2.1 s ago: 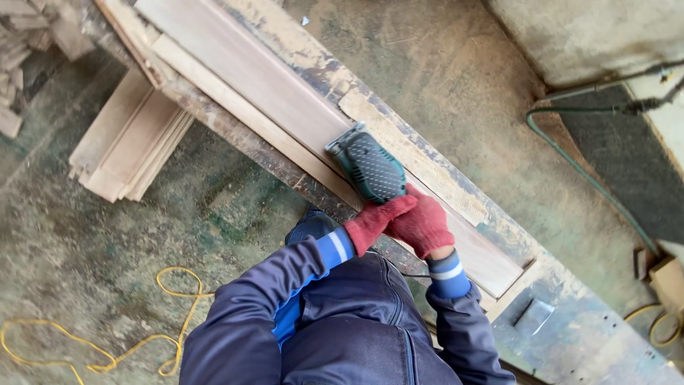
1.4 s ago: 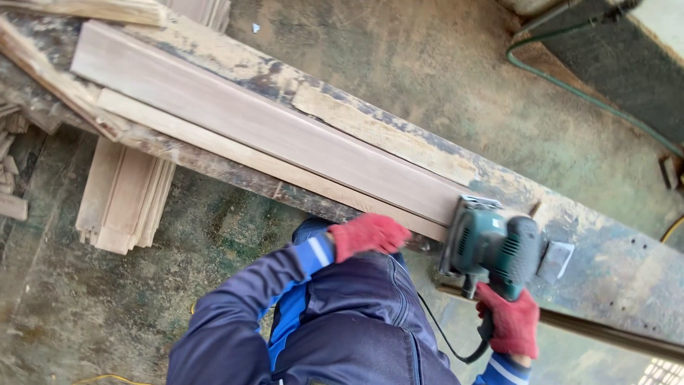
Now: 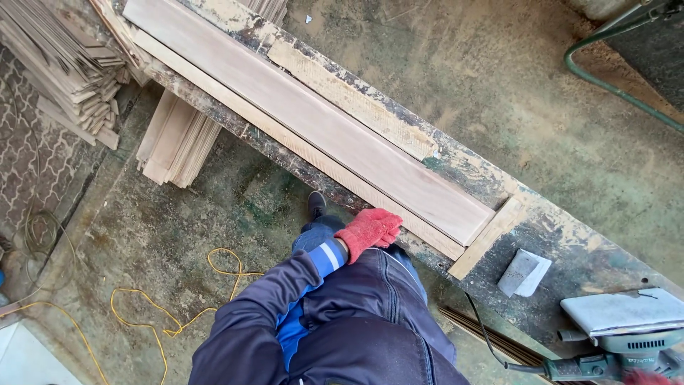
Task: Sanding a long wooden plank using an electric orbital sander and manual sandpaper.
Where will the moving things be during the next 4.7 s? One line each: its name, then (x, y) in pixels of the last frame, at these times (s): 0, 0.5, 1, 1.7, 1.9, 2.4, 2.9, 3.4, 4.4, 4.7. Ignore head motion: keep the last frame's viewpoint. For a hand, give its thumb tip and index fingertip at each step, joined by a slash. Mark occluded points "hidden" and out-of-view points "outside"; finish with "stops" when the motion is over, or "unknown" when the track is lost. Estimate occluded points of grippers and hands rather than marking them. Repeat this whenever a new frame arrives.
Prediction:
teal electric orbital sander: (625, 334) (611, 274) stops
folded pale blue sandpaper: (524, 274) (514, 245) (376, 124) (271, 61) (350, 90) (341, 72) (316, 78) (280, 65) (291, 62) (318, 70)
left hand: (401, 219)/(394, 221) (330, 196)/(335, 195) (205, 164)/(210, 161) (222, 38)/(206, 8) (222, 45)/(206, 15) stops
right hand: (570, 319)/(601, 323) (518, 251)/(523, 259) (405, 150)/(416, 131) (281, 108)/(301, 82) (353, 125)/(380, 113) (338, 117)/(363, 97) (313, 115)/(343, 100) (283, 113)/(305, 88) (292, 111)/(319, 86) (317, 115)/(343, 95)

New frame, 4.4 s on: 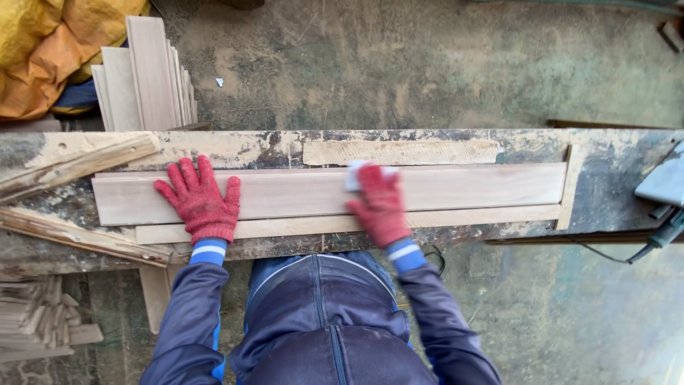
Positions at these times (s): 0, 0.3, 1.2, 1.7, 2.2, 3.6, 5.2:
long pale wooden plank: (326, 192) (326, 192) (326, 192) (326, 192) (326, 192) (251, 208) (342, 213)
folded pale blue sandpaper: (369, 176) (400, 170) (426, 173) (375, 180) (409, 207) (277, 187) (232, 228)
left hand: (236, 181)/(202, 159) (236, 178)/(202, 157) (233, 177)/(199, 156) (231, 177)/(196, 154) (167, 194)/(128, 175) (37, 214)/(69, 189) (112, 216)/(119, 209)
right hand: (347, 202)/(365, 166) (369, 191)/(392, 162) (388, 191)/(408, 164) (347, 208)/(365, 174) (396, 236)/(404, 204) (239, 209)/(270, 179) (217, 255)/(221, 222)

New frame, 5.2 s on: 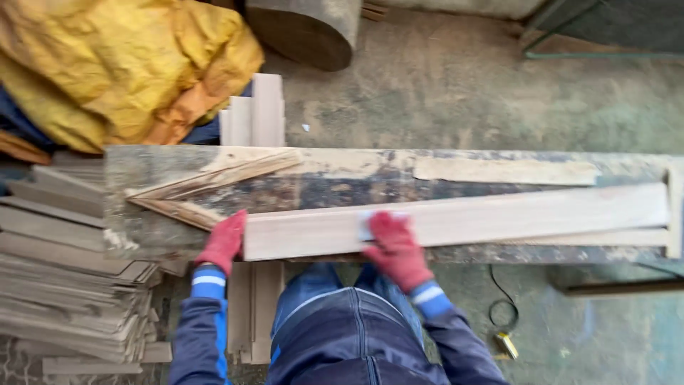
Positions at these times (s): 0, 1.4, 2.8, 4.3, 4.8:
long pale wooden plank: (454, 221) (435, 222) (427, 225) (430, 215) (423, 215)
folded pale blue sandpaper: (379, 225) (322, 228) (277, 249) (256, 228) (254, 238)
left hand: (242, 220)/(246, 214) (265, 223)/(264, 221) (265, 209)/(265, 223) (263, 222)/(256, 227) (252, 219)/(255, 228)
right hand: (364, 251)/(370, 219) (302, 263)/(307, 226) (277, 273)/(256, 250) (246, 270)/(240, 231) (250, 282)/(240, 245)

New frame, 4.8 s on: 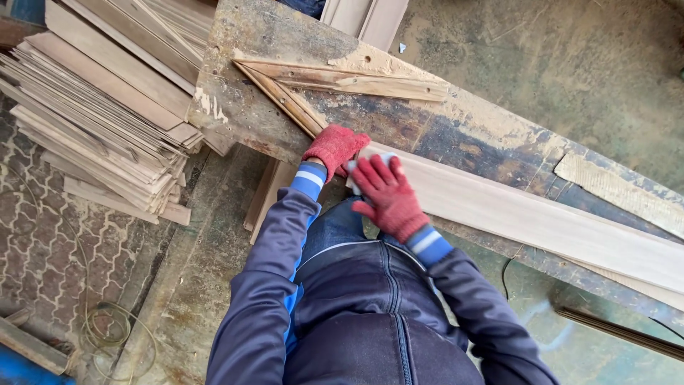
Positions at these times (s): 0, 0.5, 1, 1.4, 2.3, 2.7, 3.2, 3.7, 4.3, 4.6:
long pale wooden plank: (550, 226) (547, 224) (545, 226) (545, 227) (546, 232) (546, 234) (570, 243) (580, 231) (607, 245) (593, 239)
folded pale blue sandpaper: (371, 169) (402, 181) (411, 174) (376, 163) (378, 164) (382, 153) (529, 223) (582, 239) (593, 242) (493, 194)
left hand: (358, 143)/(353, 152) (364, 140)/(351, 159) (359, 115)/(358, 149) (364, 113)/(361, 151) (377, 112)/(364, 150) (374, 110)/(360, 145) (353, 128)/(356, 156) (308, 127)/(298, 120) (429, 166)/(427, 155) (435, 166)/(433, 156)
right hand: (347, 212)/(352, 170) (371, 216)/(380, 175) (374, 206)/(388, 168) (336, 205)/(343, 162) (344, 202)/(352, 161) (341, 194)/(351, 152) (479, 218)/(513, 199) (547, 227)/(576, 215) (554, 236)/(583, 217) (461, 220)/(481, 186)

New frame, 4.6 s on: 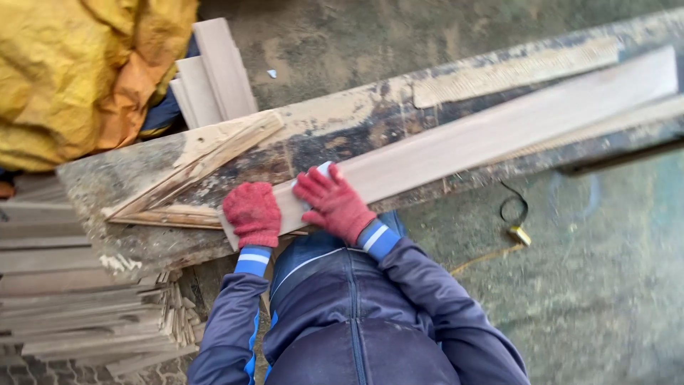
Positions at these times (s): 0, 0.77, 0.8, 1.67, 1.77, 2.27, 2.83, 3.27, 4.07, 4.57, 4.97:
long pale wooden plank: (449, 148) (432, 155) (434, 155) (448, 177) (448, 175) (446, 175) (447, 174) (443, 174) (446, 171) (442, 170) (441, 166)
folded pale blue sandpaper: (314, 180) (461, 148) (484, 141) (606, 103) (601, 111) (636, 102) (588, 119) (599, 119) (631, 101) (632, 100) (615, 98)
left hand: (271, 185)/(262, 179) (271, 187)/(262, 184) (271, 187)/(262, 184) (391, 164)/(381, 171) (391, 165)/(381, 172) (391, 163)/(381, 171) (391, 161)/(381, 169) (389, 159)/(379, 167) (390, 159)/(379, 165) (389, 155)/(379, 162) (389, 152)/(378, 159)
right hand: (302, 218)/(299, 182) (433, 164)/(446, 134) (455, 156)/(471, 128) (588, 117)/(600, 91) (566, 128)/(585, 99) (600, 120)/(607, 105) (553, 134)/(569, 108) (559, 138)/(577, 108) (589, 122)/(604, 99) (586, 113)/(607, 88) (586, 112)/(592, 95)

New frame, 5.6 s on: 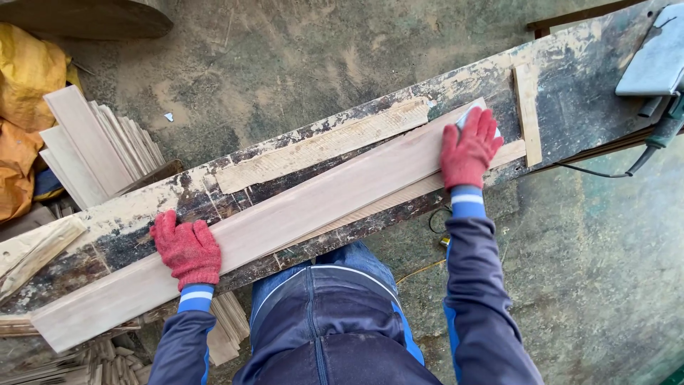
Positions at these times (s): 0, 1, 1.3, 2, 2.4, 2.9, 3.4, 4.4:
long pale wooden plank: (278, 220) (275, 217) (271, 218) (273, 221) (271, 220) (269, 214) (277, 208) (228, 215)
folded pale blue sandpaper: (477, 123) (421, 160) (427, 151) (357, 184) (463, 135) (480, 130) (476, 119) (274, 203)
left hand: (201, 220)/(194, 228) (204, 216)/(196, 223) (203, 214)/(194, 221) (203, 214)/(194, 221) (204, 213)/(196, 220) (202, 210)/(193, 215) (195, 206)/(192, 213) (88, 250)/(62, 239)
right hand: (443, 127)/(473, 110) (394, 187)/(406, 155) (391, 175)/(414, 143) (339, 209)/(349, 170) (433, 148)/(459, 123) (443, 139)/(476, 120) (441, 130)/(468, 107) (266, 225)/(262, 199)

